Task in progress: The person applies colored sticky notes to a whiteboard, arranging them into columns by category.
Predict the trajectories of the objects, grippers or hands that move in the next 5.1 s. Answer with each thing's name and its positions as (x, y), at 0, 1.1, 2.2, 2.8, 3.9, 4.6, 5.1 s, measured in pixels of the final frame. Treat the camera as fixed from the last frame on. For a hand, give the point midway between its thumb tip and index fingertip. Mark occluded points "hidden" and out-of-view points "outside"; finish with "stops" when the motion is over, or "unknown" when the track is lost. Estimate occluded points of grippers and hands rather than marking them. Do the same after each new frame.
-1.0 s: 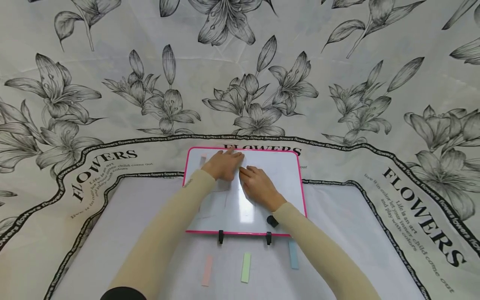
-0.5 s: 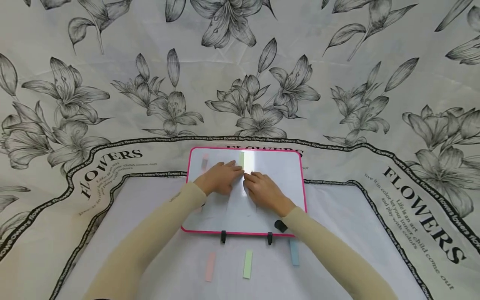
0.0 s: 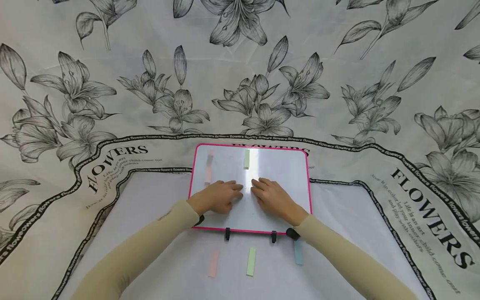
left hand: (245, 199) (233, 249) (230, 262) (224, 264) (246, 274) stops
right hand: (262, 192) (259, 260) (259, 265) (257, 266) (261, 256) stops

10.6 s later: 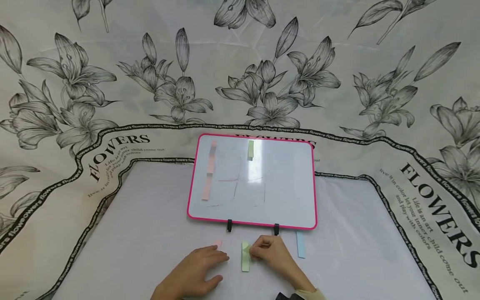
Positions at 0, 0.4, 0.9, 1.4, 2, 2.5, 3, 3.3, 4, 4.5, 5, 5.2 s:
green sticky note pad: (245, 258) (250, 256) (252, 249) (253, 257) (256, 261) (256, 261) (257, 259) (258, 257) (259, 255) stops
green sticky note: (247, 250) (253, 250) (254, 244) (257, 248) (259, 251) (260, 248) (262, 246) (263, 243) (264, 242) (268, 236) (270, 219) (264, 212)
left hand: (232, 266) (243, 268) (257, 270) (255, 271) (258, 274) (258, 274) (258, 279) (261, 279) (263, 276) stops
right hand: (257, 250) (265, 241) (261, 237) (267, 242) (269, 247) (272, 244) (274, 239) (275, 236) (275, 239) (282, 230) (283, 215) (276, 209)

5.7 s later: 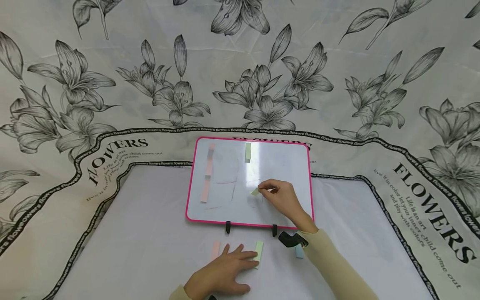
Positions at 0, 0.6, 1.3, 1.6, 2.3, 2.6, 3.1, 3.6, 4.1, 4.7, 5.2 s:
green sticky note: (256, 192) (247, 169) (248, 163) (249, 164) (247, 168) stops
right hand: (266, 188) (258, 166) (258, 160) (258, 161) (256, 171) (256, 175) (260, 165) (260, 165) (257, 169) (254, 178) (253, 178)

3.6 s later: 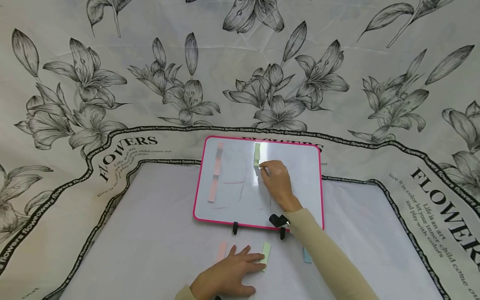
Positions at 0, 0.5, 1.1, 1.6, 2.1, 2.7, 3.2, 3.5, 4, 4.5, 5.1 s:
right hand: (269, 166) (266, 170) (263, 179) (261, 179) (261, 179) (261, 180) (261, 186) (262, 192) stops

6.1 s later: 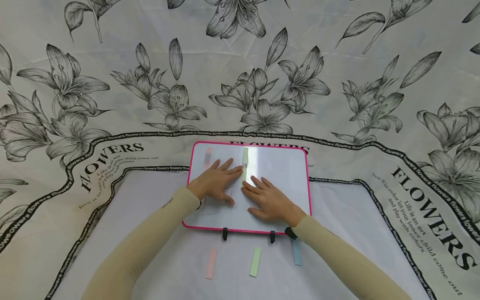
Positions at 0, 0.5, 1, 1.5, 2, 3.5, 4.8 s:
left hand: (246, 186) (251, 187) (249, 189) (249, 192) (249, 187) (249, 228) (218, 253)
right hand: (253, 199) (253, 199) (253, 199) (253, 199) (253, 199) (264, 240) (259, 267)

